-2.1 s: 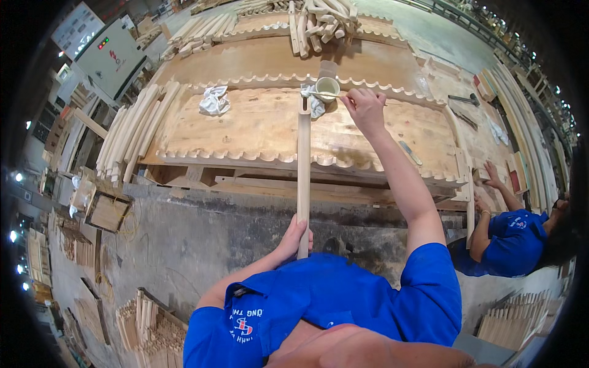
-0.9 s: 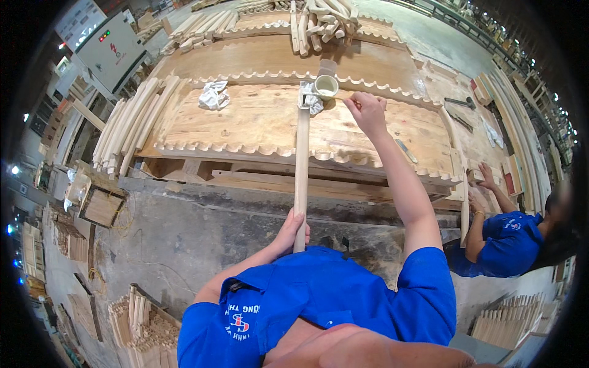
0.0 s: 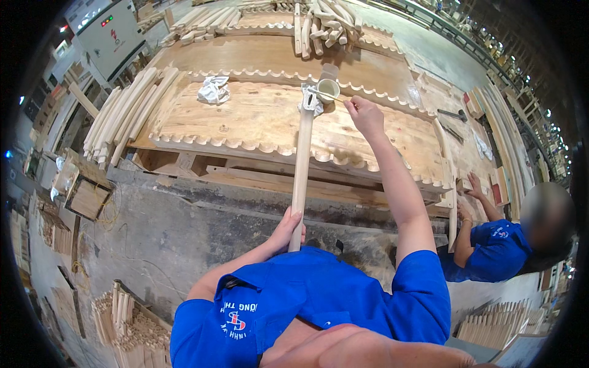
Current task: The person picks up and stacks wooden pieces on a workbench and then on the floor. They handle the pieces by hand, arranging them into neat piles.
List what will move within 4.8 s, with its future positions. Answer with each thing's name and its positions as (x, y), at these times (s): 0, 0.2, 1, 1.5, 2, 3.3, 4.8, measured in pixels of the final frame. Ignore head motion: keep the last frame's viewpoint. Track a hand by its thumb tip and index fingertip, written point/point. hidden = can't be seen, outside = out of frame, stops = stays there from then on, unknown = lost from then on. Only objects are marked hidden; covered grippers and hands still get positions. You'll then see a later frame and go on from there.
thin glue stick: (332, 98) (333, 97) (336, 106) (333, 99) (335, 112) (314, 82) (327, 103)
left hand: (300, 212)/(303, 213) (299, 212)/(302, 212) (299, 212)/(301, 209) (298, 213)/(301, 213) (298, 212)/(301, 213) (307, 215)/(297, 196) unknown
right hand: (347, 103)/(353, 107) (345, 105)/(354, 109) (348, 113)/(357, 118) (344, 108)/(353, 111) (346, 118)/(355, 119) (327, 83)/(328, 84) (342, 107)/(349, 107)

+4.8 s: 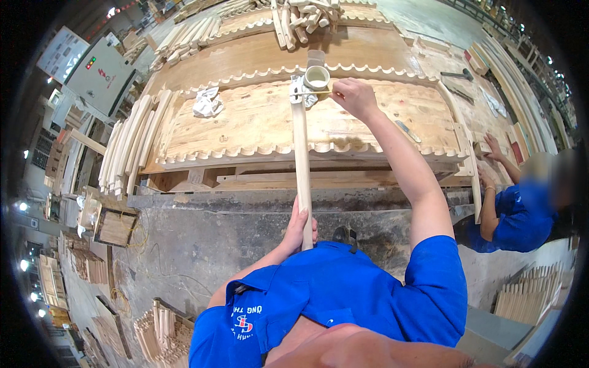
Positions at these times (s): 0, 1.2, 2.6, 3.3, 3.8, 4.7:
thin glue stick: (316, 93) (342, 85) hidden hidden hidden hidden
right hand: (332, 93)/(339, 92) (350, 83)/(352, 79) (450, 221)/(446, 220) (287, 296)/(278, 292) (245, 344)/(241, 347) (294, 359)/(291, 360)

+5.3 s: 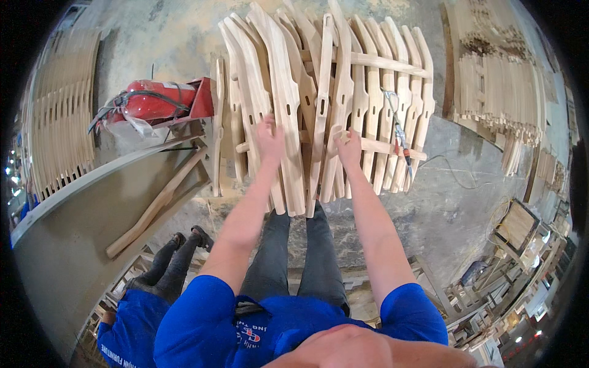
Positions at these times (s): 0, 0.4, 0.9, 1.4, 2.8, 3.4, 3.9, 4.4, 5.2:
bundle of wooden chair legs: (290, 109) (295, 112) (290, 109) (293, 114) (462, 248) (456, 347) (417, 343) (423, 343) (443, 350)
left hand: (280, 124)/(271, 117) (234, 105)/(243, 106) (245, 101)/(254, 99) (242, 101)/(263, 100) (469, 146)/(455, 162) (501, 339)/(483, 331) (429, 356)/(419, 347) (435, 351)/(439, 340) (448, 258)/(468, 252)
right hand: (336, 136)/(351, 127) (349, 89)/(340, 94) (327, 92)/(336, 88) (336, 90)/(319, 92) (437, 287)/(445, 236) (401, 356)/(434, 334) outside/(390, 352) (394, 357)/(388, 351) (454, 347)/(473, 333)

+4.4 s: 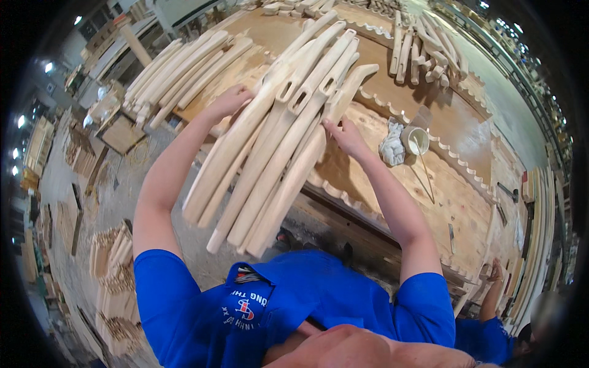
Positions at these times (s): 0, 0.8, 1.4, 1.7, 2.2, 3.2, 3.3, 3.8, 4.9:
bundle of wooden chair legs: (276, 133) (245, 235) (245, 235) hidden hidden hidden hidden hidden hidden
curved wooden chair leg: (257, 345) (257, 345) (257, 345) (257, 345) (257, 345) (265, 356) (257, 357) (256, 362) (256, 362)
curved wooden chair leg: outside outside outside outside outside (243, 367) (241, 364) (254, 364) (252, 360)
curved wooden chair leg: (317, 364) (317, 364) (317, 364) (317, 364) (317, 364) (317, 364) (317, 364) (317, 364) (326, 347)
left hand: (260, 96)/(255, 95) (234, 262)/(213, 252) (330, 365)/(332, 364) (298, 349)/(301, 348) (249, 326)/(252, 320) (260, 340)/(267, 340) (254, 343)/(261, 343) (276, 357)/(278, 359) (330, 346)/(334, 349)
right hand: (325, 123)/(330, 123) (237, 291)/(212, 283) (276, 337)/(271, 332) (244, 323)/(241, 318) (213, 320)/(210, 320) (222, 331)/(220, 329) (232, 326)/(228, 323) (252, 327)/(247, 326) (305, 357)/(301, 356)

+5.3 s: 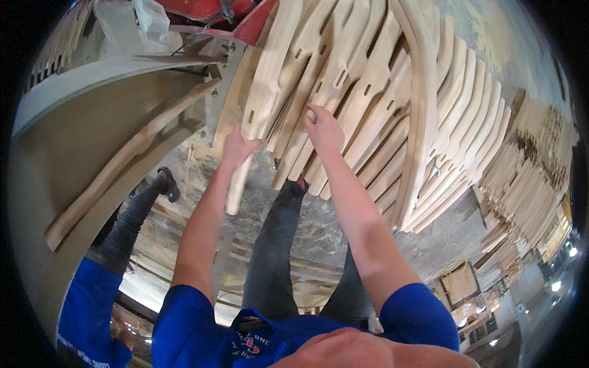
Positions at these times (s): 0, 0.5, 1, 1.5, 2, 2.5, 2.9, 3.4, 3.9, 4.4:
curved wooden chair leg: (413, 110) (413, 110) (413, 110) (413, 110) (413, 110) (413, 110) (405, 127) (401, 128) (400, 159) (497, 262)
curved wooden chair leg: (426, 101) (426, 101) (426, 101) (426, 101) (426, 101) (426, 101) (426, 132) (421, 130) (421, 163) (494, 279)
curved wooden chair leg: (260, 99) (317, 92) (288, 120) (413, 127) (400, 138) (398, 131) (401, 129) (400, 127) (396, 151) (480, 266)
air blow gun with red handle: (446, 197) (446, 197) (411, 195) (430, 231) (454, 191) (459, 186) (461, 187) (454, 195) (449, 234) (405, 315)
left hand: (259, 139)/(250, 121) (322, 128)/(305, 113) (315, 168)/(305, 156) (429, 165)/(416, 147) (418, 171)/(402, 158) (410, 167)/(397, 152) (426, 157)/(397, 133) (423, 139)/(406, 117) (411, 156)/(405, 146) (488, 296)/(492, 265)
right hand: (308, 120)/(312, 108) (432, 209)/(442, 210) (406, 203)/(410, 201) (423, 233)/(417, 236) (456, 195)/(447, 203) (460, 189)/(454, 199) (461, 191)/(455, 202) (456, 198)/(448, 208) (451, 236)/(440, 244) (399, 316)/(388, 316)

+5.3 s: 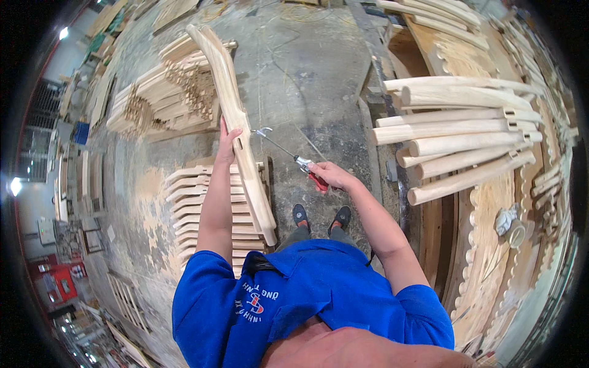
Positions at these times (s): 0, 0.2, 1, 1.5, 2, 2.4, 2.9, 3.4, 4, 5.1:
curved wooden chair leg: (236, 133) (247, 126) (211, 118) (237, 74) (498, 146) (535, 173) (527, 169) hidden hidden hidden
curved wooden chair leg: (242, 127) (254, 121) (222, 115) (248, 79) (502, 161) (537, 185) (531, 178) hidden hidden hidden
curved wooden chair leg: (237, 140) (250, 132) (208, 128) (232, 89) (489, 135) (532, 163) (526, 158) hidden hidden hidden
air blow gun with red handle: (305, 165) (314, 156) (302, 190) (382, 237) (375, 227) (374, 231) (359, 215) (307, 220) (231, 177) (211, 145)
left hand: (241, 129)/(229, 111) (255, 122)/(239, 106) (196, 129)/(220, 115) (219, 86)/(240, 78) (523, 146)/(514, 132) (518, 187)/(532, 150) (504, 203)/(520, 175) (219, 161)/(214, 158) (220, 225)/(219, 223) (255, 174)/(254, 179)
right hand: (309, 164)/(314, 180) (318, 156)/(326, 173) (305, 195)/(305, 208) (379, 234)/(369, 244) (374, 228)/(365, 232) (373, 229)/(364, 239) (360, 215)/(355, 226) (311, 223)/(312, 230) (234, 177)/(245, 182) (210, 143)/(215, 142)

